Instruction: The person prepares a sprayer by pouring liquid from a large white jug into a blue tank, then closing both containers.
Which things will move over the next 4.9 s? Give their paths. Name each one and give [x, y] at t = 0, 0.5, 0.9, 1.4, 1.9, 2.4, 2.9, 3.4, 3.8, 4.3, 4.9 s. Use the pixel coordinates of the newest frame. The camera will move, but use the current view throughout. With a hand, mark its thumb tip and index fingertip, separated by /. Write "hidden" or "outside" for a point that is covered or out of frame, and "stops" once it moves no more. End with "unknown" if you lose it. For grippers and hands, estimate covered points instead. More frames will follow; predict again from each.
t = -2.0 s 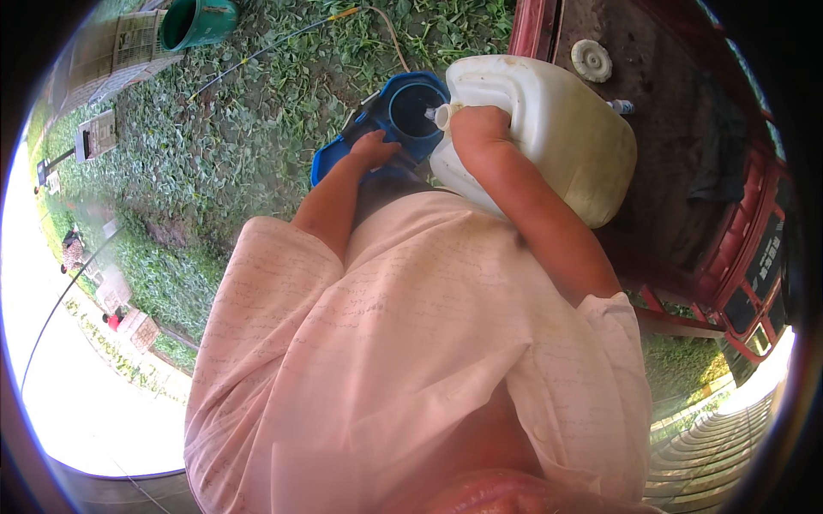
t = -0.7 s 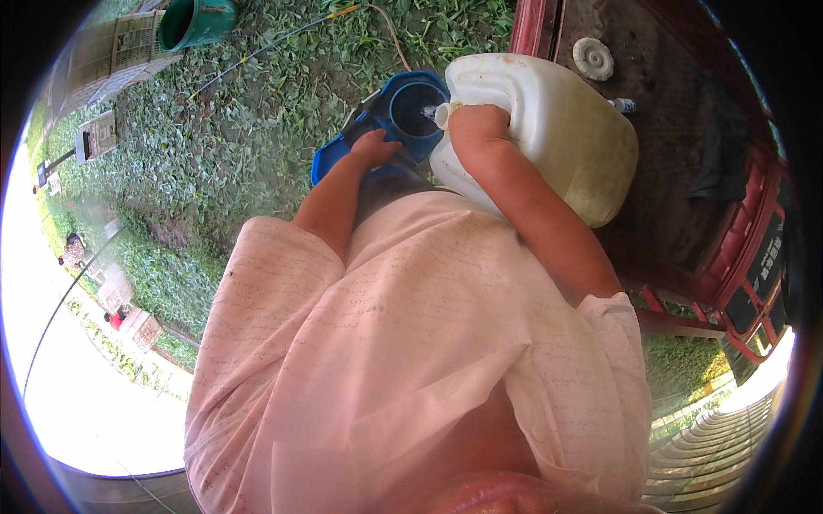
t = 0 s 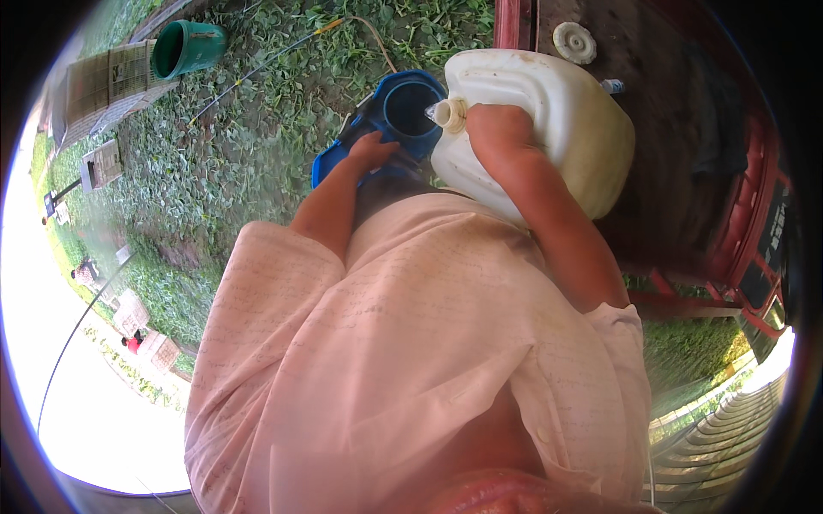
large white plastic jug: [535, 135] [588, 158] [606, 166] [581, 154] [546, 141] [531, 133] [519, 129] stops
blue sprayer tank: [381, 132] [395, 128] [400, 124] [392, 120] [387, 122] [379, 125] [370, 128] [365, 133] stops
left hand: [397, 147]/[379, 136] [407, 146]/[392, 136] [412, 141]/[396, 135] [404, 139]/[389, 134] [399, 139]/[385, 131] [394, 141]/[379, 131] [386, 144]/[372, 135] [380, 147]/[368, 139] stops
right hand: [482, 124]/[485, 127] [569, 159]/[587, 161] [594, 172]/[611, 174] [559, 156]/[576, 157] [503, 137]/[516, 135] [480, 125]/[480, 125] [449, 129]/[449, 128] [443, 127]/[443, 127] stops

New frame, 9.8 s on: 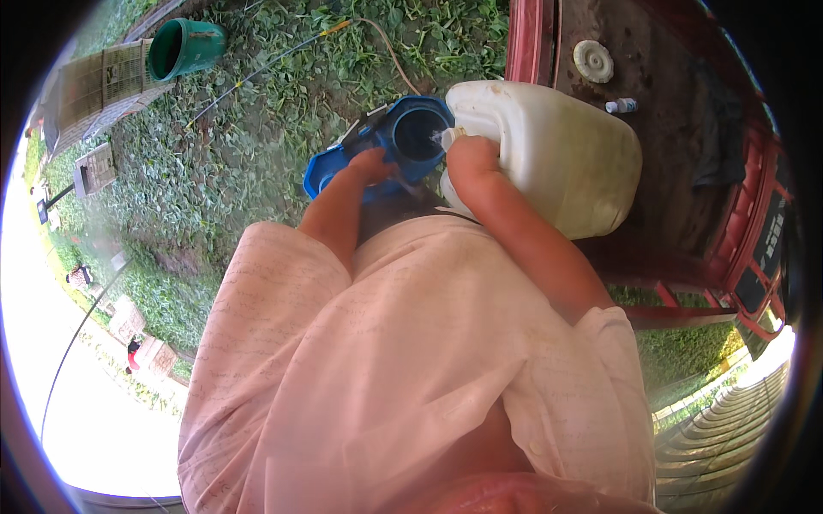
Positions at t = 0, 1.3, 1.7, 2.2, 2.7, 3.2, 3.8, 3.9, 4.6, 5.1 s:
large white plastic jug: [543, 158] [541, 161] [541, 162] [541, 162] [541, 163] [543, 164] [581, 185] [603, 189] [629, 195] [631, 199]
blue sprayer tank: [379, 150] [380, 153] [379, 154] [379, 153] [380, 152] [382, 149] [391, 154] [392, 156] [394, 159] [397, 144]
right hand: [464, 162]/[463, 159] [460, 164]/[459, 162] [459, 163]/[458, 161] [459, 163]/[459, 161] [455, 159]/[456, 158] [462, 161]/[464, 162] [571, 182]/[587, 191] [606, 186]/[618, 196] [674, 204]/[672, 203] [639, 207]/[645, 203]

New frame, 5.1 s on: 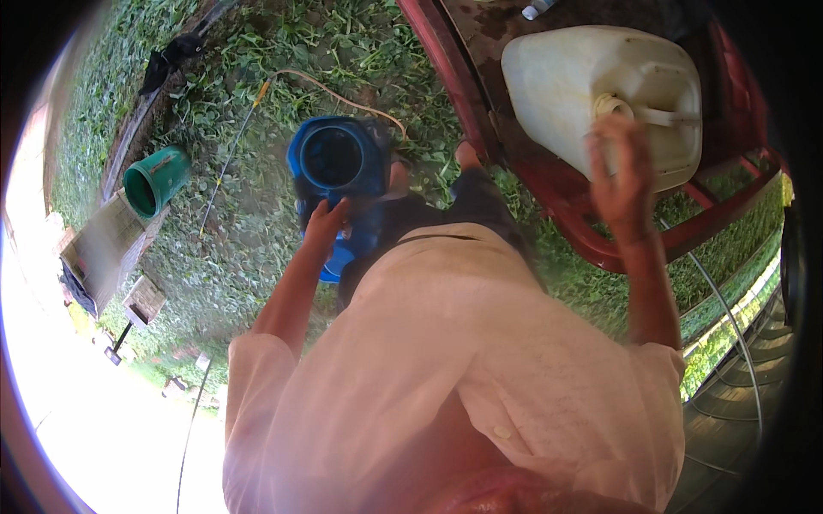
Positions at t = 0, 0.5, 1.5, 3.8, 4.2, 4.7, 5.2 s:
large white plastic jug: [607, 107] [607, 107] [607, 107] [650, 122] [651, 98] stops
blue sprayer tank: [339, 193] [311, 181] [327, 129] [422, 4] outside outside outside
left hand: [347, 200]/[346, 206] [300, 177]/[304, 183] [266, 150]/[270, 150] outside outside outside outside/[497, 19]
right hand: [593, 137]/[600, 127] [386, 220]/[391, 190] [388, 169]/[400, 107] [654, 130]/[658, 127] [615, 11]/outside outside [481, 31]/outside

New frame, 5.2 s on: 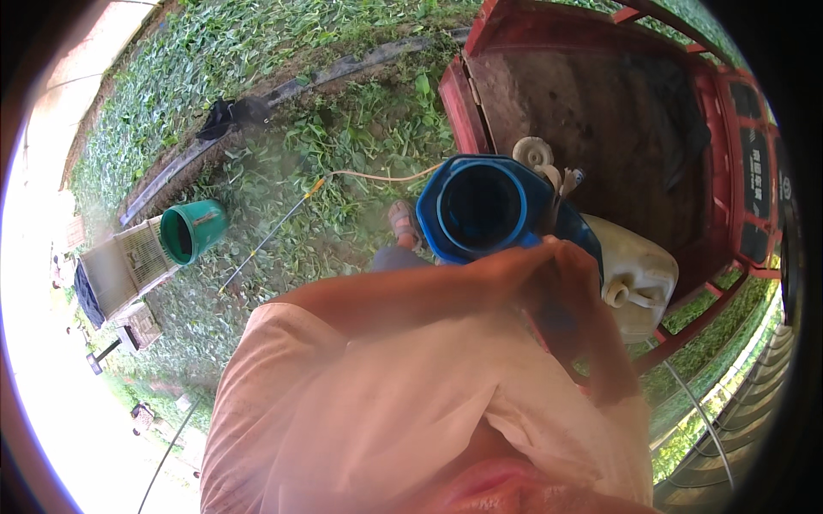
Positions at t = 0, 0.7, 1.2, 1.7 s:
blue sprayer tank: [511, 231] [529, 218] [525, 199] [527, 211]
left hand: [549, 244]/[553, 272] [464, 212]/[462, 180] [475, 174]/[472, 127] [453, 176]/[468, 140]
right hand: [540, 267]/[547, 242] [562, 250]/[571, 225] [560, 245]/[565, 220] [535, 232]/[541, 234]

